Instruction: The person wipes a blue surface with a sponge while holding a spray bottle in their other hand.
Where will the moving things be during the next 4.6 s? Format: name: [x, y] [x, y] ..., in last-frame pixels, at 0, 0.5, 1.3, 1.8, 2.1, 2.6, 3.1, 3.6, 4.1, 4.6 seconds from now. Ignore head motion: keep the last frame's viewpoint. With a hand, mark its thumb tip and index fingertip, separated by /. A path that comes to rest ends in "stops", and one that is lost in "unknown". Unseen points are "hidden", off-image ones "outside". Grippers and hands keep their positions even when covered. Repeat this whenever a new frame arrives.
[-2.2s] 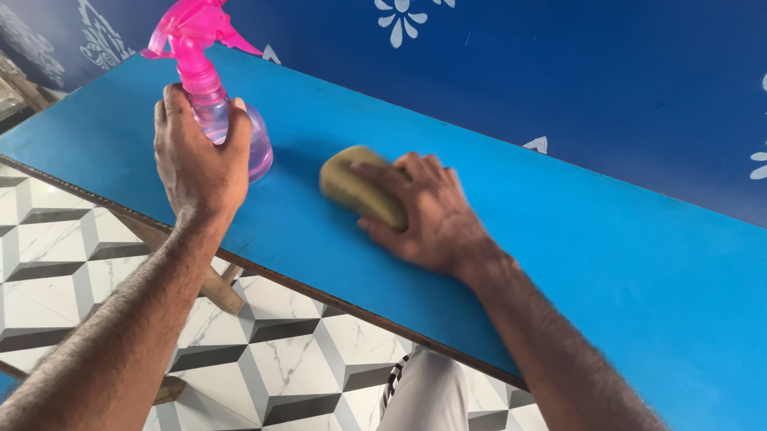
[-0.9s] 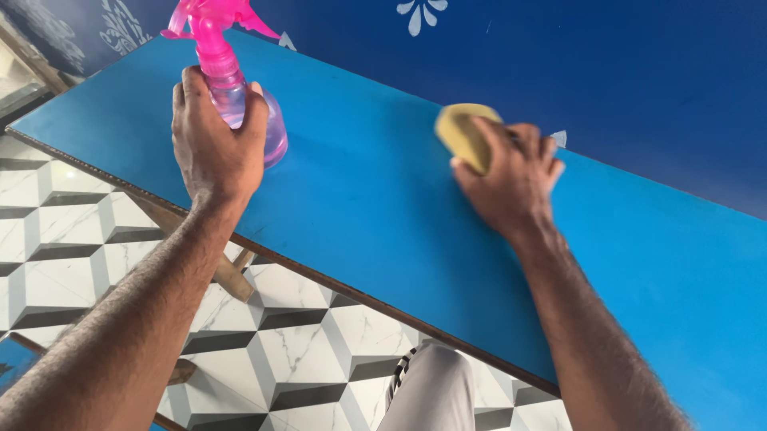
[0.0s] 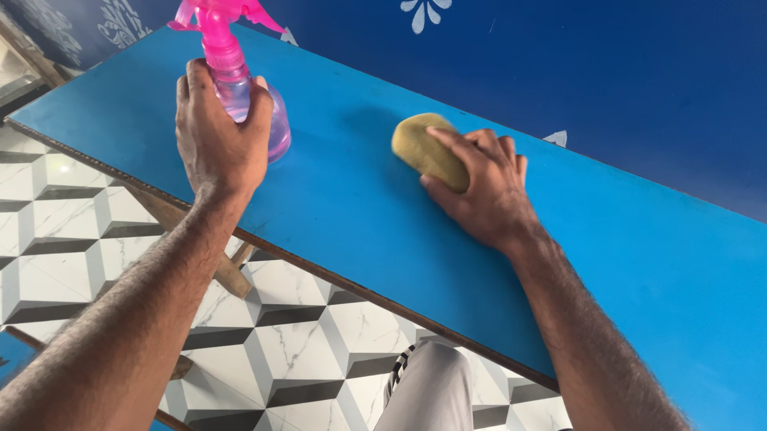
yellow sponge: [433, 152] [436, 150] [421, 157] [465, 142] [411, 155] [451, 142] [456, 140] [392, 162] [443, 144] [488, 137]
right hand: [433, 187]/[439, 138] [435, 183]/[444, 132] [419, 198]/[425, 142] [454, 177]/[469, 127] [412, 195]/[415, 143] [441, 175]/[457, 128] [451, 174]/[467, 126] [402, 198]/[402, 144] [439, 179]/[448, 132] [469, 165]/[494, 123]

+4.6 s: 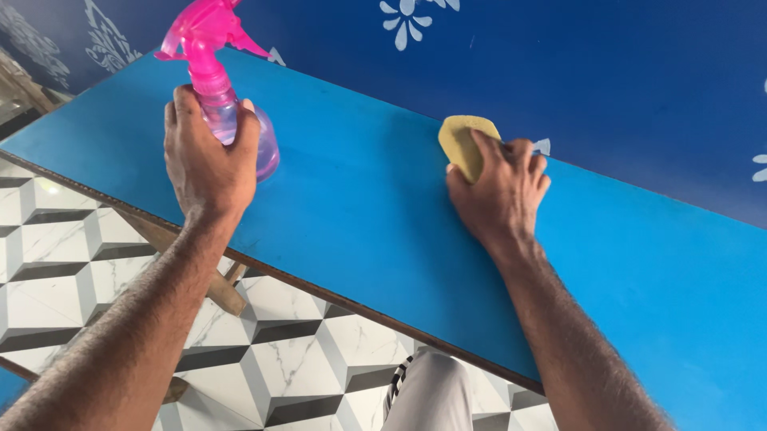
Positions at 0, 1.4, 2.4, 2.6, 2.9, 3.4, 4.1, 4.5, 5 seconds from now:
yellow sponge: [471, 147] [363, 211] [401, 219] [503, 160] [465, 210] [460, 192] [613, 197] [618, 209] [634, 190]
right hand: [454, 175]/[477, 134] [371, 250]/[358, 193] [413, 254]/[395, 198] [491, 196]/[495, 146] [470, 245]/[462, 192] [469, 224]/[468, 176] [613, 232]/[619, 184] [621, 245]/[641, 192] [620, 212]/[637, 163]

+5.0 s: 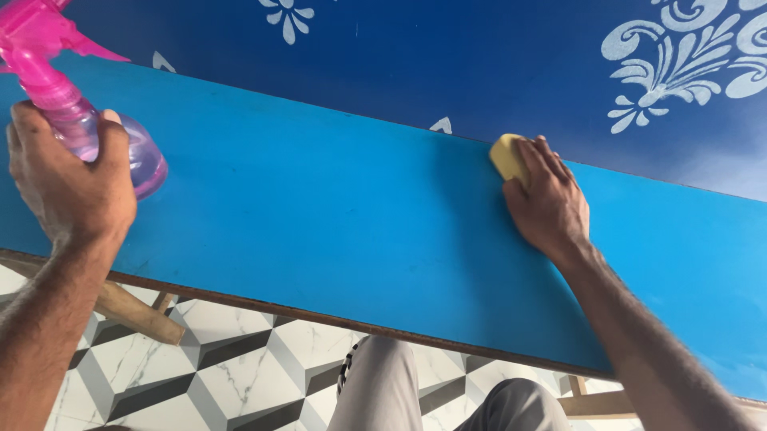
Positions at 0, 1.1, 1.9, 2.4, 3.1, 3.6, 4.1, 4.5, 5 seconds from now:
yellow sponge: [513, 162] [461, 158] [456, 154] [455, 160] [476, 159] [485, 158] [482, 156] [517, 147] [502, 143]
pink spray bottle: [72, 117] [77, 125] [66, 131] [69, 133] [76, 119] [76, 120] [81, 129] [85, 124] hidden
right hand: [505, 183]/[510, 137] [464, 180]/[464, 134] [459, 179]/[456, 133] [457, 183]/[455, 137] [475, 186]/[471, 140] [479, 181]/[485, 135] [478, 177]/[484, 134] [503, 167]/[518, 128] [495, 165]/[511, 120]

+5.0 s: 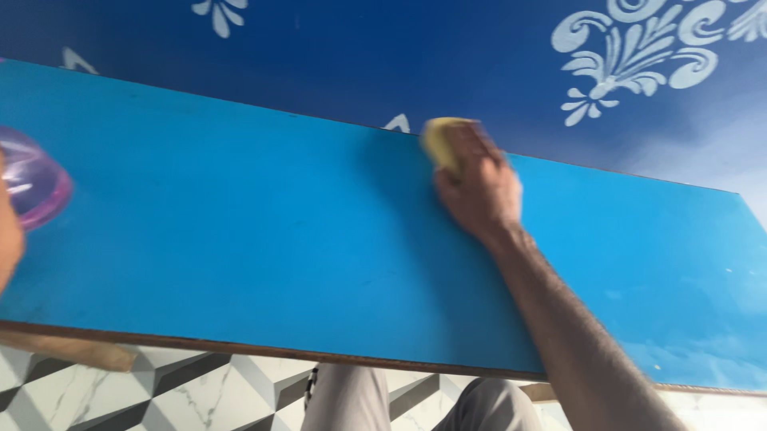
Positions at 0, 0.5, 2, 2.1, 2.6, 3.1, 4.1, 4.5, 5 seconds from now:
yellow sponge: [448, 146] [393, 173] [402, 164] [394, 169] [439, 148] [453, 140] [405, 156] [340, 189] [389, 155]
right hand: [444, 169]/[456, 122] [411, 195]/[409, 147] [414, 186]/[419, 142] [398, 195]/[396, 145] [427, 172]/[439, 132] [433, 162]/[454, 124] [389, 188]/[399, 137] [348, 224]/[338, 163] [389, 187]/[395, 131]

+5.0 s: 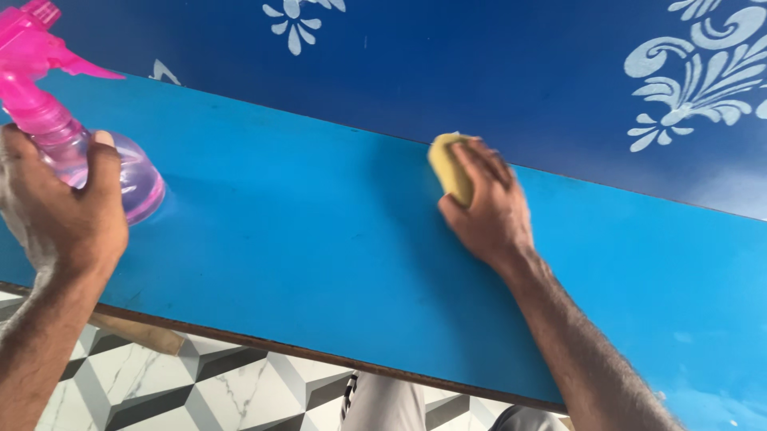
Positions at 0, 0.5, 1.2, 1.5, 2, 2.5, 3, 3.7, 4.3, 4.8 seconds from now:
yellow sponge: [455, 168] [324, 260] [421, 321] [602, 299] [478, 192] [590, 218] [393, 300] [228, 279] [269, 247] [506, 159]
pink spray bottle: [64, 140] [64, 148] [69, 148] [77, 149] [85, 141] [84, 141] [80, 143] [74, 146] [75, 145] [82, 143]
left hand: [99, 163]/[66, 153] [101, 151]/[62, 149] [113, 154]/[62, 148] [114, 157]/[66, 149] [118, 160]/[85, 153] [117, 162]/[87, 157] [110, 158]/[83, 139] [112, 156]/[70, 153] [115, 149]/[70, 144] [121, 146]/[74, 138]
right hand: [452, 199]/[464, 145] [337, 301]/[311, 227] [442, 361]/[399, 307] [581, 322]/[586, 264] [473, 221]/[480, 168] [568, 244]/[581, 190] [399, 342]/[376, 284] [254, 315]/[203, 270] [299, 279]/[263, 225] [497, 177]/[513, 139]

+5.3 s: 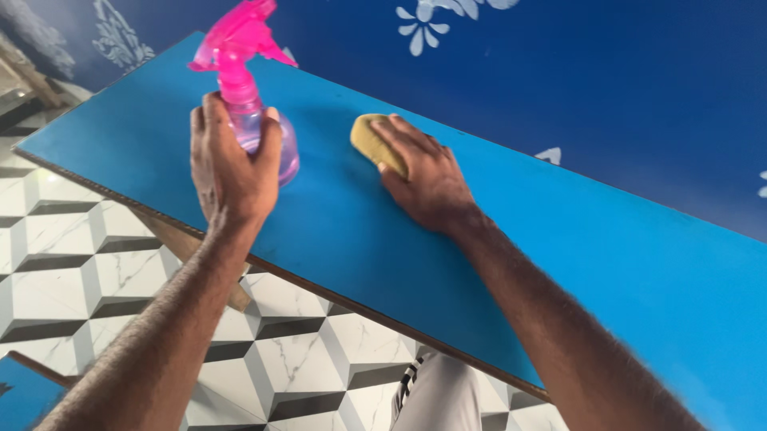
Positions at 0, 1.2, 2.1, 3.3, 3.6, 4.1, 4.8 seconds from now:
yellow sponge: [379, 144] [384, 145] [381, 142] [381, 140] [379, 132] [380, 137] [384, 126]
pink spray bottle: [244, 108] [184, 166] [178, 233] [114, 93] [293, 95] [313, 120] [296, 100]
left hand: [273, 114]/[234, 103] [194, 140]/[184, 132] [183, 207]/[186, 209] [139, 83]/outside [300, 87]/[290, 17] [323, 111]/[328, 50] [315, 94]/[317, 55]
right hand: [382, 176]/[376, 125] [386, 170]/[389, 124] [382, 165]/[386, 119] [369, 162]/[383, 117] [370, 161]/[378, 111] [370, 163]/[383, 113] [366, 157]/[379, 94]

